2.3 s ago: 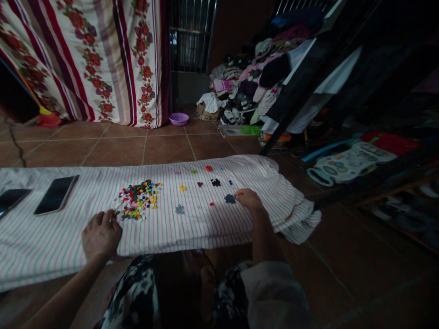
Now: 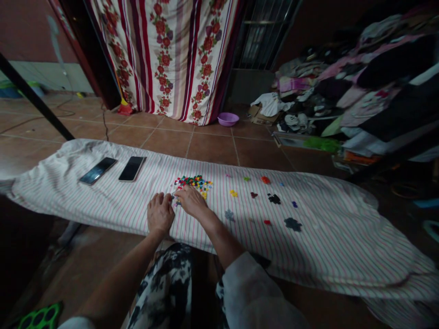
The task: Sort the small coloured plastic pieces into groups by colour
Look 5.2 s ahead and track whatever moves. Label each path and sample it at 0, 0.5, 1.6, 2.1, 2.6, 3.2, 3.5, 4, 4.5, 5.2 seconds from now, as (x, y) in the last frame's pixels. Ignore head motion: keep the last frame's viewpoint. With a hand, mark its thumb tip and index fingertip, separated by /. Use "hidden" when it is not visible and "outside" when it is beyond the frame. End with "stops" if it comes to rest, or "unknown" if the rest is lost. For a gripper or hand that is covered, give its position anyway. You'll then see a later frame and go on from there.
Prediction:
small light grey plastic piece: hidden hidden (178, 191) (183, 189) (195, 190) (226, 186) (232, 201) (229, 209) stops
right hand: (180, 196)/(175, 197) (178, 197)/(174, 197) (181, 194)/(174, 193) (183, 193)/(181, 191) (192, 194)/(194, 191) (226, 187)/(224, 186) (235, 205)/(230, 202) (234, 211)/(227, 211) stops

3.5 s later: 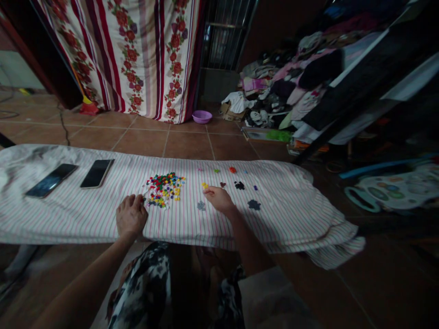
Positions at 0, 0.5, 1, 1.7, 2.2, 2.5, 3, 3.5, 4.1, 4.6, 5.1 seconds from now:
small light grey plastic piece: (204, 192) (202, 200) (202, 201) (200, 201) (201, 202) hidden hidden hidden hidden hidden hidden
small dark grey plastic piece: hidden hidden hidden hidden hidden hidden hidden (146, 195) (152, 189) (166, 185) (177, 186)
right hand: (207, 195)/(202, 194) (206, 201)/(200, 202) (207, 200)/(200, 201) (205, 200)/(199, 203) (203, 196)/(196, 200) (181, 192)/(175, 195) (146, 199)/(145, 198) (146, 198)/(146, 198) (154, 193)/(153, 191) (167, 189)/(165, 188) (176, 187)/(179, 186)

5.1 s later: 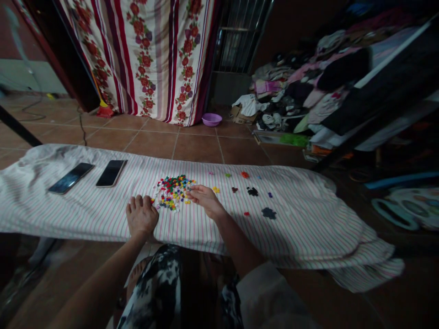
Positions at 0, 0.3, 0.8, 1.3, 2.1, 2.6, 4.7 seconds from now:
small dark grey plastic piece: (187, 189) (192, 190) (195, 189) (204, 189) (267, 195) (277, 207) hidden
right hand: (187, 190)/(190, 190) (192, 192)/(194, 189) (198, 194)/(199, 189) (206, 191)/(207, 188) (271, 199)/(267, 196) (281, 212)/(275, 208) unknown

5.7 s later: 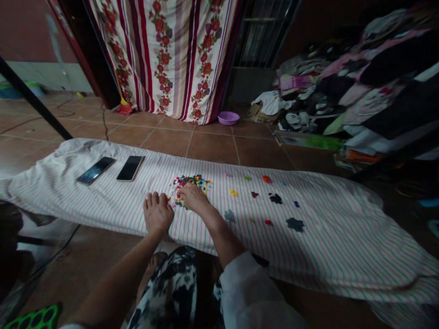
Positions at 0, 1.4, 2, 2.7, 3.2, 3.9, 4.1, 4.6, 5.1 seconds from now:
small brown plastic piece: hidden (176, 188) (186, 185) (236, 185) (260, 197) (255, 196) stops
right hand: (183, 193)/(177, 196) (179, 190)/(176, 192) (190, 187)/(185, 187) (240, 188)/(234, 186) (265, 201)/(258, 200) (258, 199)/(254, 198) (259, 200)/(256, 197) (258, 199)/(253, 196) (258, 195)/(253, 195)

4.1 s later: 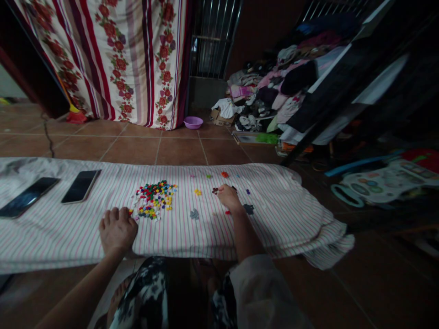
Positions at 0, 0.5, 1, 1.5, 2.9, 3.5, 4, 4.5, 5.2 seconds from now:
small purple plastic piece: hidden hidden hidden hidden (146, 202) (155, 199) (217, 184) (256, 193) (252, 193)
right hand: (220, 194)/(218, 192) (218, 193)/(215, 191) (218, 190)/(215, 190) (186, 193)/(182, 193) (150, 206)/(145, 208) (158, 203)/(153, 203) (219, 188)/(213, 185) (259, 195)/(253, 191) (256, 195)/(251, 192)

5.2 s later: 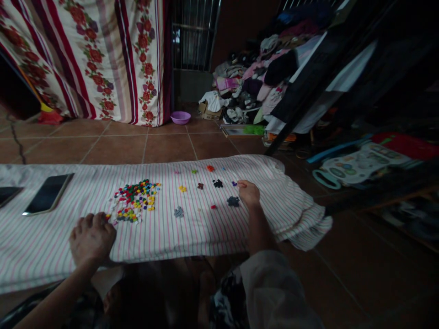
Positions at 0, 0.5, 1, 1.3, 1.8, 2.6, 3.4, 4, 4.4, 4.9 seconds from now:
small white plastic piece: hidden hidden hidden hidden (136, 218) (151, 203) (252, 192) (246, 194) (249, 193) hidden
right hand: (241, 186)/(236, 183) (267, 177)/(264, 169) (201, 179)/(196, 176) (156, 204)/(151, 205) (137, 224)/(136, 220) (156, 207)/(150, 209) (256, 195)/(250, 192) (251, 200)/(246, 195) (252, 199)/(248, 193) (252, 198)/(247, 191)

